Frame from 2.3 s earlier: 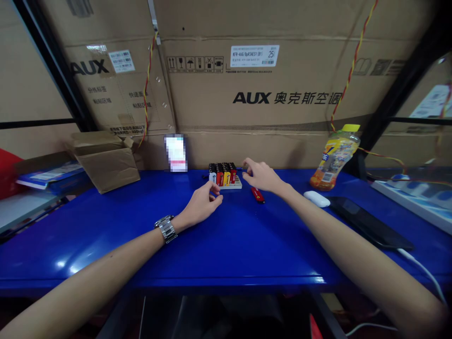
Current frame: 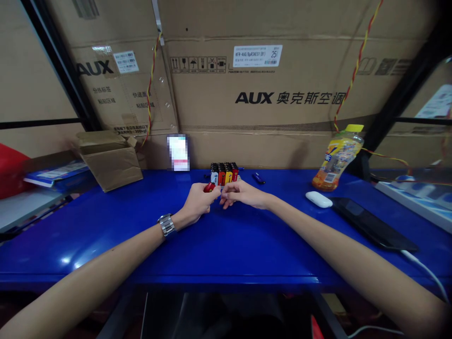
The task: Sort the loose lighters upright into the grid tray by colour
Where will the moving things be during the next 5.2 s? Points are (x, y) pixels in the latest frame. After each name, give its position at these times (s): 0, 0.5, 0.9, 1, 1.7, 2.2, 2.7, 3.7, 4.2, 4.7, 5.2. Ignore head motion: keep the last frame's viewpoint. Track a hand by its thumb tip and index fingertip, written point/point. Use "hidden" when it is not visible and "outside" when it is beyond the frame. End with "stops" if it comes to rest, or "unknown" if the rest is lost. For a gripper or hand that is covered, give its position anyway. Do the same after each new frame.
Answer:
red lighter: (209, 187) (213, 189) (218, 193) (227, 176) (236, 175) stops
blue lighter: hidden hidden hidden hidden hidden hidden hidden (239, 197) (231, 194) (235, 197) (247, 183)
blue lighter: hidden hidden hidden hidden hidden hidden hidden (218, 204) (216, 194) (214, 194) (212, 187)
blue lighter: hidden hidden hidden hidden hidden hidden hidden (228, 198) (227, 187) stops
left hand: (222, 187)/(214, 196) (222, 199)/(219, 191) (224, 200)/(222, 189) (222, 198)/(219, 183) (222, 197)/(219, 186) (205, 181)/(207, 177) (213, 174)/(217, 170) (213, 208)/(223, 199) (218, 195)/(224, 186) (216, 197)/(210, 195) (220, 189)/(217, 189)
right hand: (223, 197)/(223, 198) (220, 186)/(221, 185) (220, 183)/(223, 181) (233, 169)/(237, 169) (241, 175)/(238, 171) (252, 177)/(255, 172) (237, 173)/(228, 169) (250, 200)/(239, 193) (239, 195)/(231, 190) (235, 200)/(233, 196) (238, 185)/(239, 187)

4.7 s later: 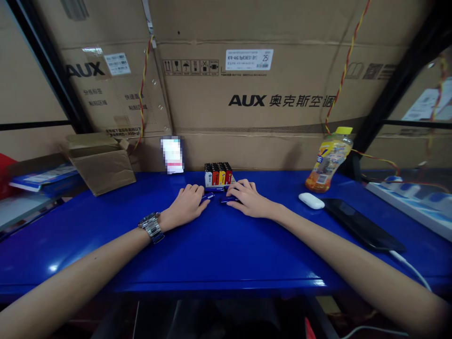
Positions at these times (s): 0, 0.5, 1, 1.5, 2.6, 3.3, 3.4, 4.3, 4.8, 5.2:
blue lighter: (228, 200) (240, 185) (246, 190) (249, 188) (238, 168) hidden hidden hidden hidden hidden
blue lighter: (208, 197) (205, 190) (202, 196) (200, 193) (202, 192) (202, 191) (203, 192) (233, 166) hidden hidden
left hand: (209, 200)/(203, 198) (213, 192)/(210, 192) (209, 181)/(203, 200) (211, 197)/(202, 204) (211, 197)/(202, 200) (211, 194)/(205, 198) (210, 194)/(206, 198) (214, 200)/(214, 191) (210, 197)/(207, 197) (211, 198)/(205, 199)
right hand: (228, 202)/(226, 198) (230, 188)/(232, 190) (241, 175)/(247, 193) (249, 177)/(249, 191) (239, 161)/(238, 162) (231, 162)/(228, 165) (220, 170)/(220, 178) (237, 165)/(238, 166) (237, 172)/(232, 160) (232, 189)/(238, 186)

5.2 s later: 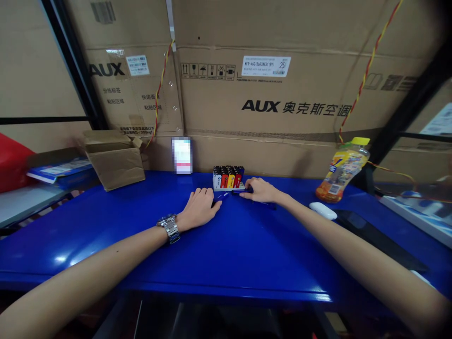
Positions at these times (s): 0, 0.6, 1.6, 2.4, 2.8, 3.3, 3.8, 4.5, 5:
blue lighter: (242, 191) (244, 179) (248, 192) (251, 173) (244, 174) hidden hidden hidden hidden
blue lighter: (222, 197) (220, 194) (212, 194) (213, 193) (214, 194) (217, 197) (245, 176) hidden hidden
blue lighter: (267, 204) (267, 204) (267, 204) (267, 204) (267, 204) (267, 204) (267, 204) (267, 204) (246, 188)
left hand: (221, 201)/(214, 201) (217, 191)/(217, 185) (221, 196)/(209, 201) (220, 198)/(213, 199) (221, 199)/(215, 199) (224, 205)/(221, 202) (225, 204)/(224, 196) (225, 205)/(224, 197) (225, 204)/(225, 200)
right hand: (240, 194)/(246, 191) (237, 183)/(242, 180) (250, 182)/(246, 195) (250, 167)/(250, 171) (245, 175)/(244, 169) (220, 195)/(220, 193) (248, 174)/(249, 173) (249, 190)/(252, 187) (240, 190)/(240, 187)

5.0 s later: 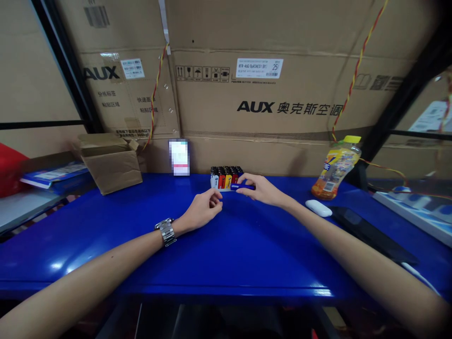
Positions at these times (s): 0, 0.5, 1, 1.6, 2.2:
blue lighter: (242, 187) (250, 185) (255, 184) (255, 186) (241, 179)
right hand: (237, 190)/(238, 187) (242, 181)/(246, 181) (255, 173)/(251, 179) (255, 168)/(254, 177) (243, 172)/(244, 176)

